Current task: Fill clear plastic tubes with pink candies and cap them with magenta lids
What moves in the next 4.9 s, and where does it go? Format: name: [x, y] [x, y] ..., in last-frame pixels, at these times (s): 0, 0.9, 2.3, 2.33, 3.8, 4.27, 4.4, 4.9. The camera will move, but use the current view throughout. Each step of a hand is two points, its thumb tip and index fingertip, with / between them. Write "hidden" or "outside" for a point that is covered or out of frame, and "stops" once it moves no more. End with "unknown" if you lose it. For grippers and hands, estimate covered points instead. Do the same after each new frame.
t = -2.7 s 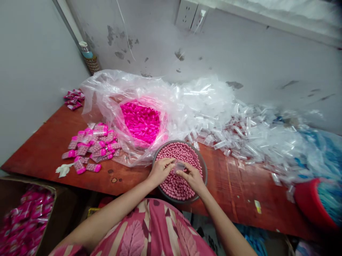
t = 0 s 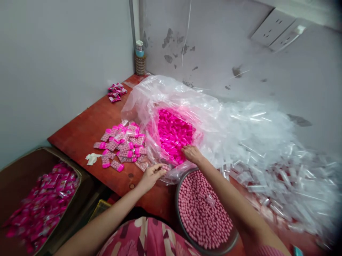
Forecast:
clear plastic tube: [164, 168] [189, 183] [187, 189] [186, 188] hidden hidden hidden hidden
magenta lid: hidden [196, 178] [188, 178] [187, 178] hidden hidden hidden hidden
clear plastic tube: [210, 201] [210, 201] [210, 201] [210, 201] [208, 201] [207, 198] [201, 196] [172, 178]
left hand: [166, 171]/[168, 167] [192, 186]/[194, 182] [189, 185]/[190, 186] [188, 184]/[189, 186] [215, 212]/[221, 207] [216, 210]/[222, 209] [210, 207]/[215, 206] [175, 181]/[180, 180]
right hand: [184, 151]/[183, 153] [201, 188]/[195, 178] [183, 191]/[190, 174] [183, 190]/[189, 174] [216, 214]/[214, 206] [220, 216]/[216, 205] [213, 214]/[210, 200] [180, 153]/[176, 149]

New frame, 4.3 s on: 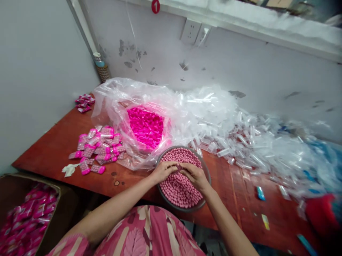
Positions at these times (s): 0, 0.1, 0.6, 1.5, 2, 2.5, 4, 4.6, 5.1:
clear plastic tube: [178, 168] [172, 167] [139, 153] [154, 146] [156, 160] [159, 163] [155, 163] [152, 160] [152, 166]
magenta lid: hidden hidden hidden [161, 141] [162, 156] hidden [160, 157] [159, 155] [159, 161]
left hand: [178, 169]/[183, 167] [173, 168]/[177, 166] [144, 158]/[149, 157] [155, 151]/[157, 146] [160, 159]/[164, 154] [161, 164]/[166, 160] [159, 159]/[163, 157] [156, 158]/[158, 152] [159, 162]/[163, 156]
right hand: [183, 172]/[179, 166] [177, 173]/[173, 164] [151, 140]/[148, 137] [161, 143]/[161, 139] [164, 160]/[161, 155] [164, 164]/[164, 164] [162, 161]/[159, 155] [175, 155]/[170, 154] [162, 160]/[160, 157]

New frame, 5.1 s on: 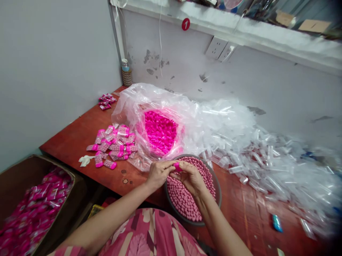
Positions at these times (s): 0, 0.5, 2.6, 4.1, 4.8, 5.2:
clear plastic tube: [174, 170] [169, 164] [146, 142] hidden hidden hidden
magenta lid: [176, 166] [172, 158] hidden hidden hidden hidden
clear plastic tube: hidden hidden hidden [183, 178] [188, 184] [194, 179]
left hand: [176, 167]/[181, 162] [170, 161]/[170, 154] [149, 144]/[145, 140] [181, 156]/[183, 163] [193, 197]/[189, 183] [193, 179]/[195, 174]
right hand: [180, 165]/[177, 162] [171, 168]/[172, 153] [223, 157]/[226, 161] [184, 191]/[181, 189] [189, 181]/[187, 179] [193, 183]/[194, 176]

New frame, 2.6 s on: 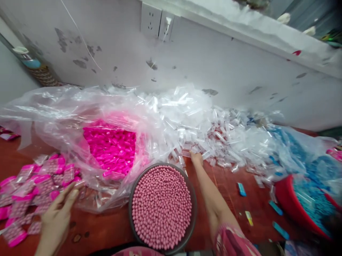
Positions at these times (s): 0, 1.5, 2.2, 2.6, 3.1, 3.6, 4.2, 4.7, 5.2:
clear plastic tube: hidden [129, 245] [155, 212] [159, 209] [151, 214] [106, 212] [90, 199] [102, 206] [115, 210]
magenta lid: hidden hidden hidden hidden hidden hidden hidden [105, 199] [121, 203]
left hand: [80, 189]/[77, 182] [110, 222]/[123, 223] [159, 240]/[154, 216] [155, 214]/[158, 201] [147, 214]/[153, 206] [103, 213]/[113, 206] [87, 202]/[98, 194] [102, 205]/[108, 195] [115, 207]/[121, 197]
right hand: [191, 152]/[194, 154] outside/[135, 252] [158, 203]/[157, 200] [158, 215]/[159, 202] [154, 221]/[152, 213] [132, 166]/[132, 164] [129, 155]/[129, 157] [110, 205]/[103, 194] [126, 210]/[120, 197]

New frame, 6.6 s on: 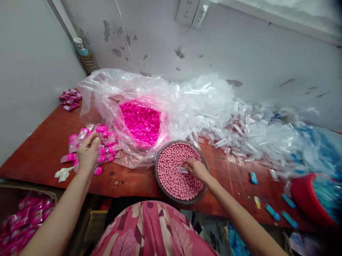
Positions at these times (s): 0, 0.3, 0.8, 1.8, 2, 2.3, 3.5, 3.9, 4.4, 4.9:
clear plastic tube: [183, 170] [183, 171] [182, 167] [175, 163] [180, 164] [177, 166] [135, 147] [140, 142] [153, 153] [161, 162]
magenta lid: hidden hidden hidden hidden hidden hidden hidden hidden [154, 149] [162, 159]
left hand: [101, 138]/[98, 133] [145, 160]/[146, 156] [180, 171]/[182, 170] [174, 166]/[176, 159] [177, 165]/[181, 162] [174, 165]/[179, 163] [128, 143]/[134, 143] [137, 140]/[140, 138] [153, 153]/[155, 158] [162, 164]/[161, 168]
right hand: [186, 165]/[182, 162] [184, 172]/[182, 168] [184, 172]/[184, 164] [178, 166]/[178, 162] [181, 170]/[181, 161] [179, 170]/[175, 164] unknown

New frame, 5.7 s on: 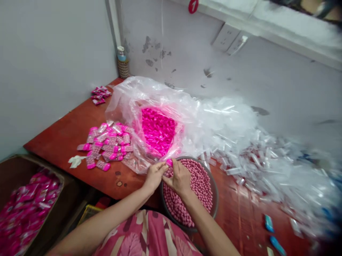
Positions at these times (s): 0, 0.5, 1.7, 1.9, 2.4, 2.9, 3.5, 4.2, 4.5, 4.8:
clear plastic tube: hidden hidden [213, 183] [210, 189] [180, 186] [177, 186] [174, 189] [191, 185] [187, 187] [162, 177]
clear plastic tube: hidden hidden hidden hidden hidden [193, 189] hidden hidden [196, 196] [196, 196]
right hand: [163, 172]/[169, 159] [210, 164]/[209, 162] [217, 188]/[214, 178] [212, 191]/[210, 186] [207, 189]/[205, 188] [194, 187]/[193, 180] [194, 182]/[191, 183] [193, 191]/[192, 179] [195, 187]/[192, 179] [177, 155]/[174, 153]

